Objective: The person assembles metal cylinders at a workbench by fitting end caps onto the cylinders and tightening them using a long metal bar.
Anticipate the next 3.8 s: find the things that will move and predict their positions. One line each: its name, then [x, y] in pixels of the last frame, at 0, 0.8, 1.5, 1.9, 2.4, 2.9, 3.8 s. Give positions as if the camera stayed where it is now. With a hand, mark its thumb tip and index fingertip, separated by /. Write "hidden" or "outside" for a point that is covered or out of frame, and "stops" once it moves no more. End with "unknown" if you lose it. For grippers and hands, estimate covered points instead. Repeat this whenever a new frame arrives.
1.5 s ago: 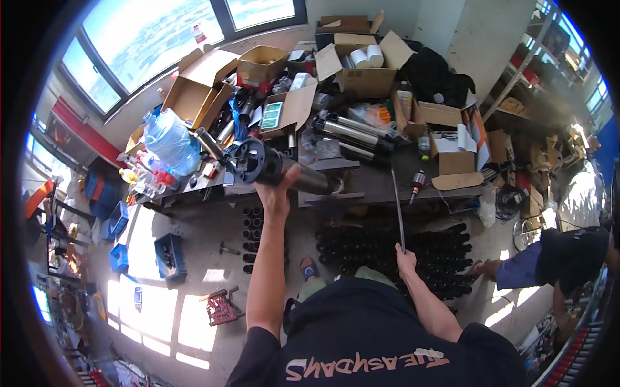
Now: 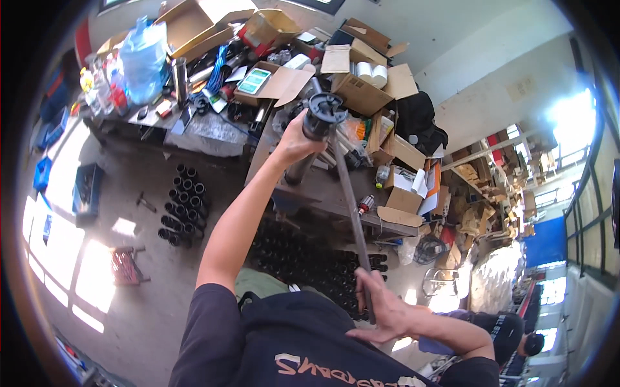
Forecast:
long metal bar: [351, 203] [326, 76] [312, 92] [363, 193] [344, 162] [304, 165] [303, 118]
steel cylinder with black end caps: [310, 140] [321, 153] [285, 141] [347, 156] [321, 135] [315, 128] [311, 140]
left hand: [323, 146]/[320, 123] [380, 135]/[373, 157] [272, 134]/[266, 87] [275, 76]/[288, 66] [292, 78]/[282, 84] [334, 76]/[329, 77] [248, 162]/[232, 158]
right hand: [352, 324]/[353, 278] [305, 43]/[311, 44] [362, 63]/[360, 68] [440, 229]/[431, 241] [384, 236]/[398, 246] [260, 278]/[268, 303] [349, 86]/[359, 92]

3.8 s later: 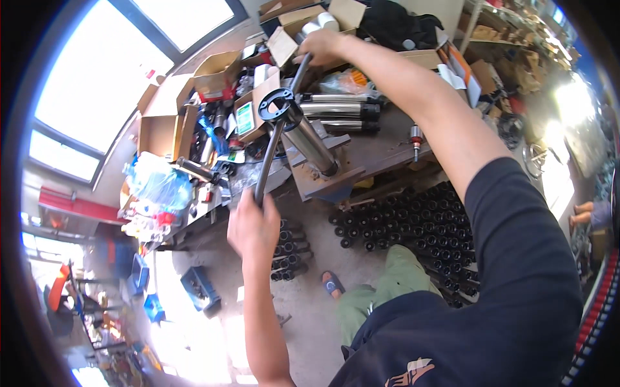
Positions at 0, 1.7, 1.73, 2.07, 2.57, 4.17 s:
long metal bar: [279, 126] [324, 129] [334, 122] [387, 84] [407, 171] [382, 180]
steel cylinder with black end caps: [302, 135] [306, 149] [311, 145] [292, 161] [313, 239] [284, 244]
left hand: [263, 201]/[252, 206] [251, 132]/[242, 120] [274, 143]/[268, 128] [294, 179]/[282, 158] [286, 232]/[326, 234] [252, 247]/[293, 231]
right hand: [295, 63]/[308, 57] [388, 114]/[400, 111] [391, 110]/[402, 105] [427, 66]/[435, 66] [413, 219]/[416, 231] [405, 238]/[406, 239]

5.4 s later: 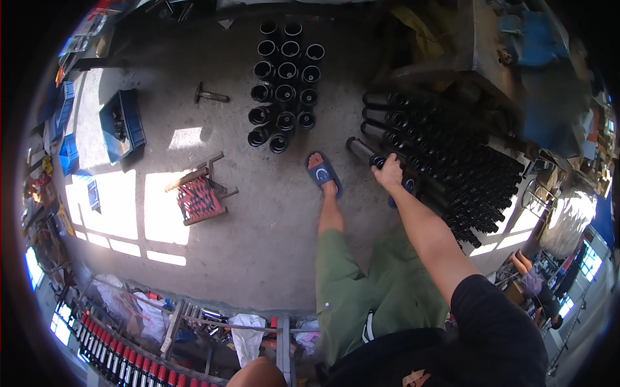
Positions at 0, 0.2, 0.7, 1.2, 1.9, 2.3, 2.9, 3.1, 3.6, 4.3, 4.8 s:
long metal bar: [552, 160] [552, 160] [552, 160] [552, 160] [552, 160] [570, 147] [577, 217] [590, 226] hidden hidden hidden
steel cylinder with black end caps: [366, 154] [378, 153] [396, 155] [395, 155] hidden hidden hidden hidden hidden hidden hidden
steel cylinder with black end caps: [279, 142] [279, 142] [279, 142] [279, 142] [302, 164] [525, 350] hidden hidden hidden hidden hidden
right hand: [373, 167]/[391, 157] [385, 160]/[404, 154] [393, 161]/[413, 158] [401, 192]/[416, 185] [517, 200]/[515, 197] [516, 131]/[510, 137] [518, 247]/[508, 256] [527, 262]/[520, 269] [586, 263]/[589, 261] unknown

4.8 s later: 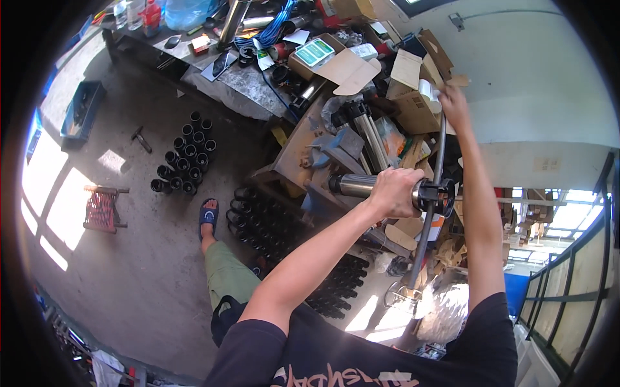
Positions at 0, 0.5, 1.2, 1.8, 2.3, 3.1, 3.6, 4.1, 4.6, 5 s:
long metal bar: [433, 193] [429, 223] [453, 171] [418, 140] [466, 182] [431, 250] [408, 253] [399, 248] stops
steel cylinder with black end caps: [387, 189] [377, 154] [401, 185] [365, 150] [369, 153] [363, 185] [427, 219] [411, 217] [353, 198] [327, 184]
left hand: [418, 208]/[419, 185] [405, 157]/[385, 133] [430, 221]/[420, 243] [351, 137]/[342, 125] [369, 79]/[352, 82] [386, 168]/[389, 177] [453, 262]/[443, 235] [433, 244]/[432, 227] [366, 191]/[373, 192] [340, 169]/[355, 188]
right hand: [441, 95]/[438, 89] [417, 305]/[422, 296] [463, 114]/[461, 114] [455, 120]/[452, 122] [464, 197]/[455, 205] [431, 269]/[425, 273] [342, 248]/[331, 262] [330, 233]/[323, 238] [313, 282]/[310, 286] [312, 272]/[311, 274]

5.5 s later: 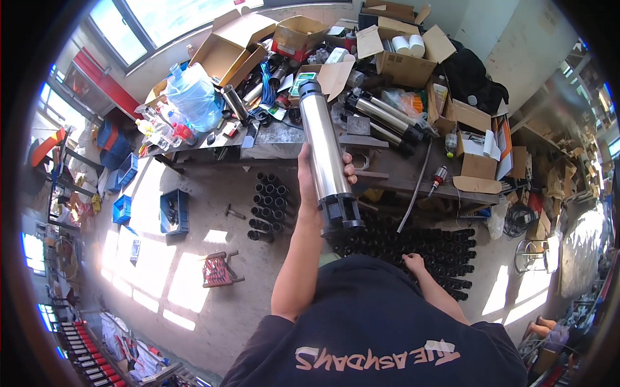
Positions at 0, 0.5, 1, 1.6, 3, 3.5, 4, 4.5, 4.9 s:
steel cylinder with black end caps: [327, 158] [327, 148] [324, 158] [328, 153] [322, 208] stops
steel cylinder with black end caps: hidden hidden hidden hidden [285, 232] [285, 234] [290, 235] [300, 195] [342, 113]
left hand: [304, 144]/[339, 141] [298, 142]/[335, 138] [298, 146]/[335, 156] [323, 170]/[347, 158] unknown
right hand: [403, 255]/[406, 258] [400, 256]/[403, 260] [403, 261]/[405, 263] [388, 229]/[389, 230] [321, 209]/[329, 200] [285, 226]/[286, 234] [292, 236]/[296, 247] [403, 227]/[418, 227] [401, 235]/[400, 239]

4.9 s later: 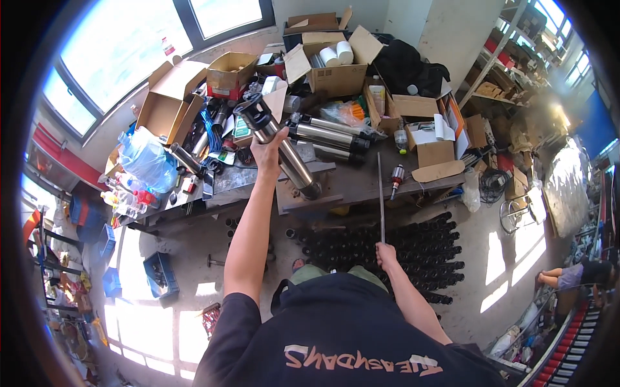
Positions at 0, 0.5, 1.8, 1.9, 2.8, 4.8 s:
long metal bar: [382, 200] [387, 225] [325, 139] [327, 139] [379, 120] [293, 157]
steel cylinder with black end caps: [281, 150] [300, 150] [301, 152] [300, 150] [313, 164] [303, 150]
left hand: [285, 130]/[275, 128] [309, 162]/[307, 139] [326, 145]/[308, 133] [323, 144]/[305, 133] [336, 147]/[317, 137] [323, 130]/[304, 120]
right hand: [376, 244]/[377, 248] [396, 281]/[401, 294] [245, 103]/[245, 104] [268, 97]/[267, 97] [306, 55]/[311, 57] [296, 221]/[286, 210]

